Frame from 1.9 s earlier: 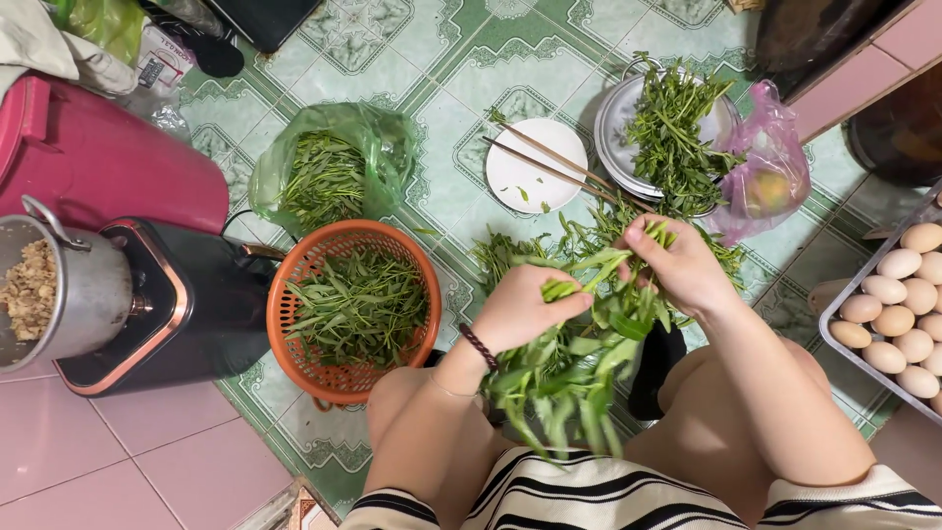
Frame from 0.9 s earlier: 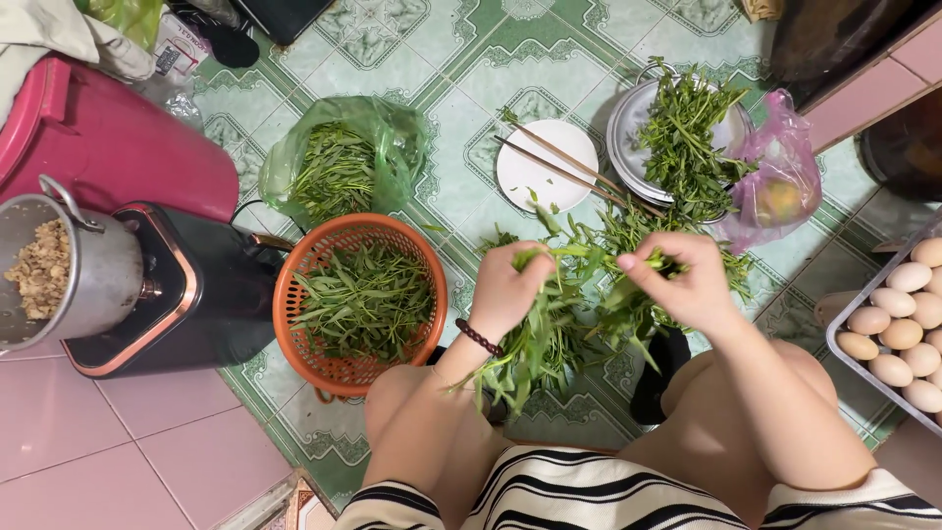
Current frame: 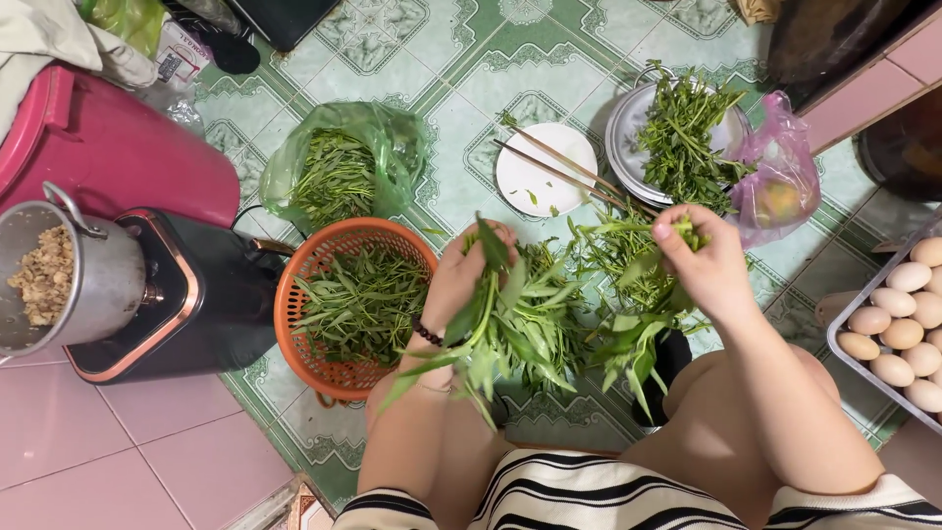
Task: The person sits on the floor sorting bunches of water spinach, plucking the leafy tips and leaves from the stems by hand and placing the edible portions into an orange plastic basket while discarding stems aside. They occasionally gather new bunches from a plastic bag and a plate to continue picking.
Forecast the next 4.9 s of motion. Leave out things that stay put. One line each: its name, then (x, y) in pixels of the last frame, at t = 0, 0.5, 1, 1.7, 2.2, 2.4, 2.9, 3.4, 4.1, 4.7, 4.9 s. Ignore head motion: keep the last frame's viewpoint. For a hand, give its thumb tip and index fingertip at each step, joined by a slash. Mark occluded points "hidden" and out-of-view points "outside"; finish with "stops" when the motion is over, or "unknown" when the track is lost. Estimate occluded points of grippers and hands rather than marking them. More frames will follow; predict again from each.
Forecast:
leafy bunch of water spinach: (508, 309) (582, 314) (577, 314) (600, 314) (588, 347) (587, 345) (565, 283) (554, 337) (536, 304) (584, 317) (579, 323)
left hand: (492, 236)/(506, 240) (593, 295)/(580, 291) (593, 269)/(588, 260) (567, 254)/(562, 227) (623, 316)/(618, 301) (615, 315)/(607, 306) (479, 225)/(475, 239) (584, 319)/(552, 317) (507, 230)/(519, 241) (642, 309)/(616, 289) (628, 329)/(606, 303)
right hand: (654, 226)/(656, 238) (652, 223)/(623, 224) (622, 244)/(596, 241) (658, 234)/(631, 234) (663, 240)/(621, 234) (660, 236)/(612, 219) (818, 177)/(784, 194) (616, 261)/(617, 243) (660, 233)/(662, 234) (641, 235)/(639, 242) (657, 224)/(653, 234)

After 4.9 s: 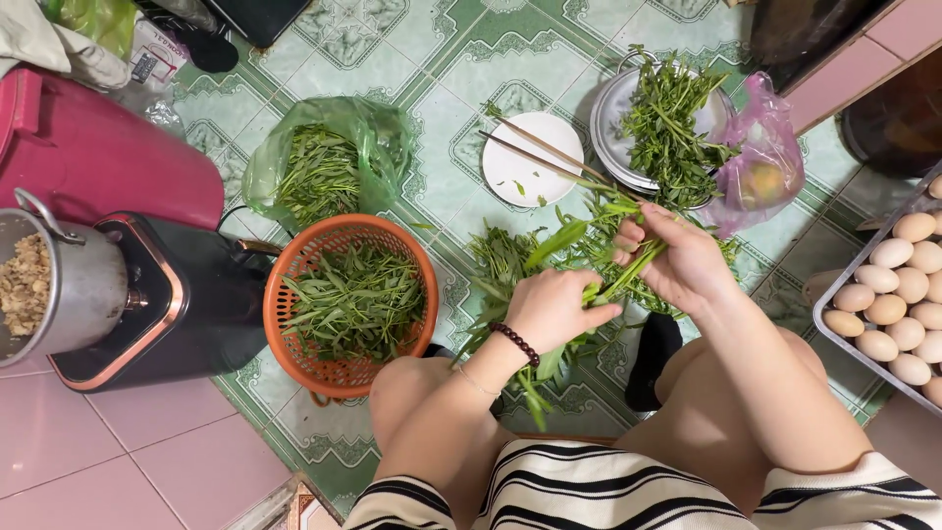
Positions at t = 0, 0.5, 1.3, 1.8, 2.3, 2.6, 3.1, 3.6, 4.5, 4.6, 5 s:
leafy bunch of water spinach: (571, 309) (550, 332) (563, 316) (557, 328) (566, 335) (559, 340) (427, 304) (369, 275) hidden hidden hidden
left hand: (620, 313)/(597, 287) (585, 323)/(583, 322) (578, 285)/(570, 277) (575, 282)/(570, 276) (593, 290)/(578, 289) (601, 289)/(580, 293) (430, 240)/(423, 235) (406, 267)/(368, 228) (427, 291)/(414, 260) (430, 290)/(417, 259) (443, 288)/(430, 258)
right hand: (646, 206)/(642, 216) (682, 223)/(699, 209) (625, 239)/(612, 247) (606, 254)/(590, 258) (593, 242)/(591, 234) (579, 247)/(581, 239) (633, 201)/(643, 208) (658, 251)/(665, 242) (557, 261)/(566, 245) (558, 260)/(569, 244) (554, 260)/(563, 251)

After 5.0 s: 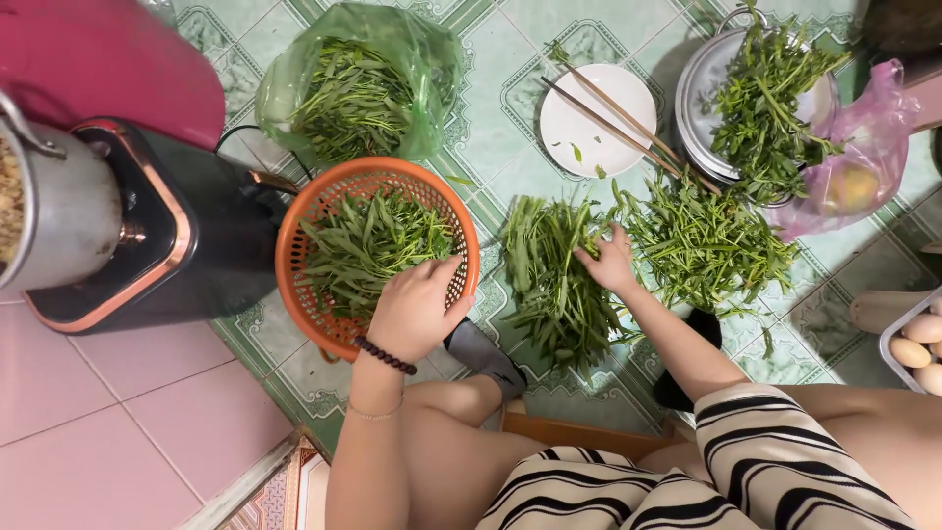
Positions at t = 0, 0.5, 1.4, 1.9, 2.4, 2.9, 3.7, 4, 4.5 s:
thick bunch of long-stemmed water spinach: (589, 272) (611, 274) (701, 331) (749, 270) (693, 331) (710, 321) (669, 343) (667, 331) (750, 305)
left hand: (470, 297)/(456, 258) (486, 306)/(471, 267) (685, 267)/(680, 239) (524, 238)/(550, 239) (691, 340)/(685, 326) (664, 293)/(661, 286) (705, 331)/(678, 307) (666, 299)/(653, 282) (631, 284)/(633, 279)
right hand: (576, 253)/(586, 243) (609, 255)/(603, 263) (786, 289)/(759, 293) (830, 205)/(819, 200) (708, 271)/(711, 271) (708, 277)/(722, 287) (699, 267)/(670, 253) (712, 264)/(689, 260) (821, 230)/(794, 237)

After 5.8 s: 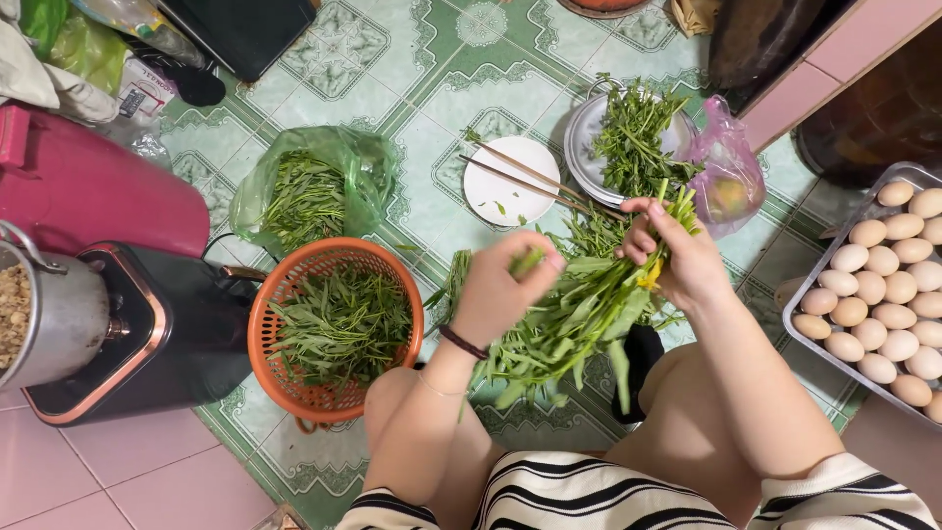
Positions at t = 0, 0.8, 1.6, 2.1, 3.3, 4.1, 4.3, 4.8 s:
left hand: (555, 256)/(547, 254) (565, 269)/(557, 267) (566, 267)/(561, 271) (567, 292)/(564, 285) (606, 296)/(586, 287) (541, 253)/(547, 254) (529, 246)/(523, 242) (604, 293)/(584, 286)
right hand: (654, 205)/(627, 208) (603, 253)/(601, 241) (610, 253)/(610, 233) (642, 227)/(640, 233) (636, 222)/(622, 239) (598, 268)/(584, 266) (608, 255)/(597, 259) (614, 232)/(591, 233)

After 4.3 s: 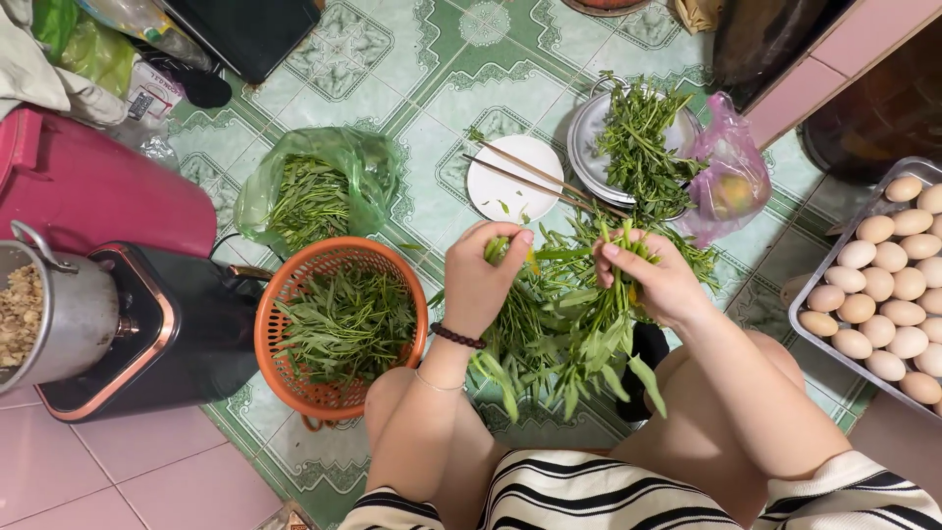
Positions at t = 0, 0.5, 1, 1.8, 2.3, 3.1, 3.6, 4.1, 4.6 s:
thick bunch of long-stemmed water spinach: (611, 306) (597, 292) (592, 307) (624, 288) (614, 282) (634, 298) (600, 311) (627, 298) (618, 292)
left hand: (529, 239)/(524, 236) (605, 287)/(586, 279) (578, 277)/(575, 276) (578, 291)/(570, 279) (572, 289)/(572, 281) (478, 215)/(493, 221) (606, 285)/(596, 285) (534, 258)/(537, 259) (564, 286)/(561, 280)
right hand: (610, 249)/(598, 253) (616, 226)/(593, 227) (595, 252)/(596, 240) (617, 228)/(618, 230) (643, 234)/(644, 228) (642, 211)/(640, 202) (601, 245)/(615, 243) (610, 250)/(611, 239) (612, 245)/(618, 252)

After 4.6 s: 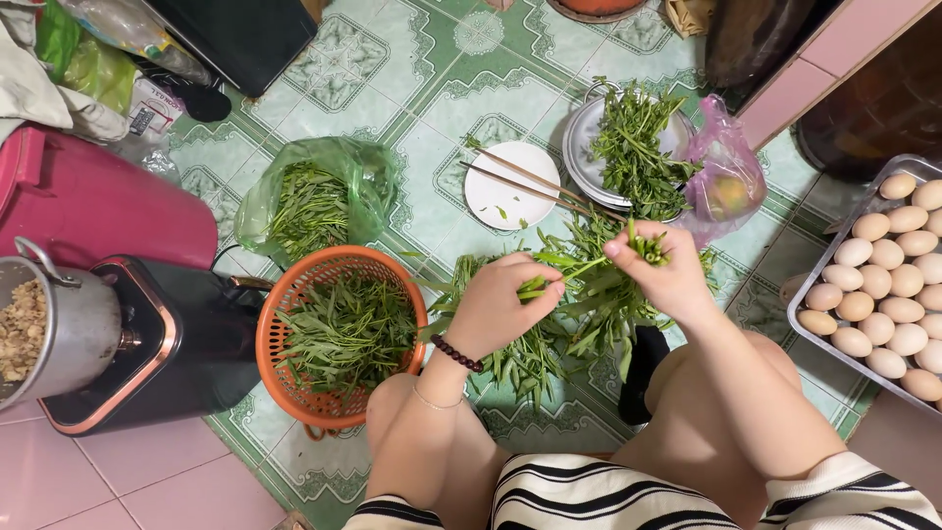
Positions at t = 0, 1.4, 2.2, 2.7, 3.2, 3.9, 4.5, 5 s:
thick bunch of long-stemmed water spinach: (615, 294) (604, 302) (617, 311) (597, 308) (605, 322) (613, 308) (604, 315) (606, 317)
left hand: (561, 289)/(558, 283) (595, 304)/(574, 297) (565, 309)/(558, 301) (532, 248)/(540, 253) (596, 277)/(584, 270) (570, 314)/(564, 313) (574, 276)/(555, 277) (575, 288)/(571, 279)
right hand: (609, 248)/(615, 255) (590, 270)/(610, 198) (609, 247)/(611, 253) (595, 258)/(602, 259) (600, 242)/(590, 231) (647, 217)/(644, 220) (582, 288)/(583, 282) (587, 261)/(592, 265)

